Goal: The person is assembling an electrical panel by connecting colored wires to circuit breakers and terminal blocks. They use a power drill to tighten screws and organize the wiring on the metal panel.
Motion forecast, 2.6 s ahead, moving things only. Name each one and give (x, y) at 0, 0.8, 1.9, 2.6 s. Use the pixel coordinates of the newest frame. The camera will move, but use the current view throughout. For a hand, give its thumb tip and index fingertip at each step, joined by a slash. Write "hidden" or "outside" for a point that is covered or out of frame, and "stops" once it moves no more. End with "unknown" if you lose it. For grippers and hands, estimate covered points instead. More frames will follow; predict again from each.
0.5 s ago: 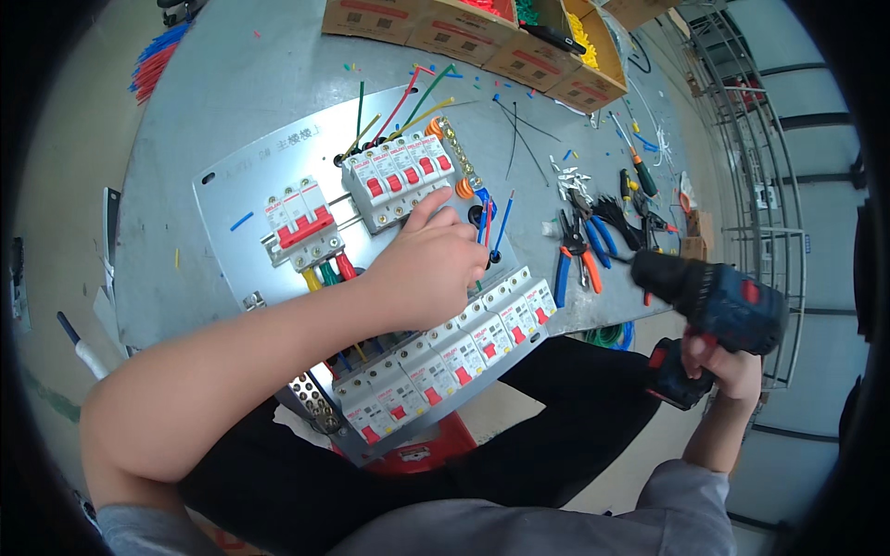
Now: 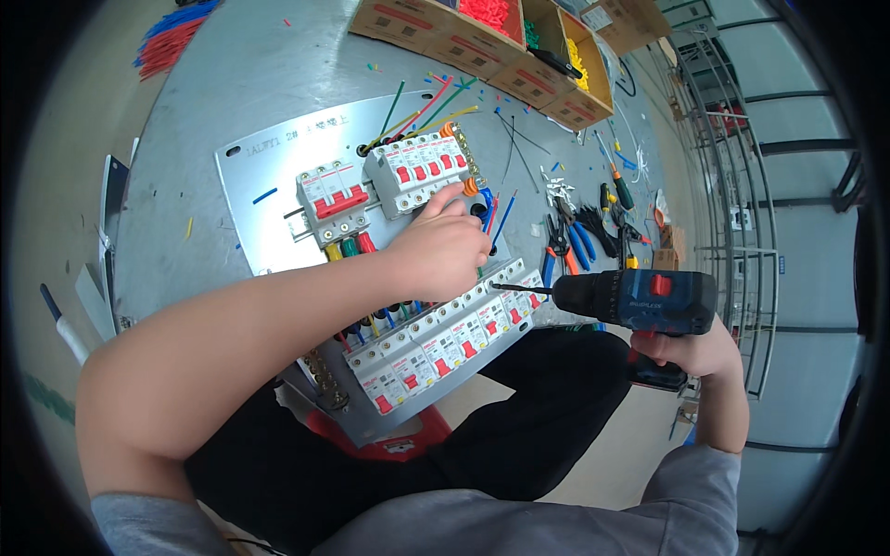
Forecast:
blue and black cordless drill: (649, 306) (646, 302) (704, 276) (663, 288)
left hand: (470, 260)/(468, 268) (472, 262)/(473, 267) (466, 257)/(469, 257) (453, 238)/(453, 231)
right hand: (635, 350)/(635, 321) (639, 344)/(637, 309) (701, 303)/(697, 251) (646, 275)/(653, 262)

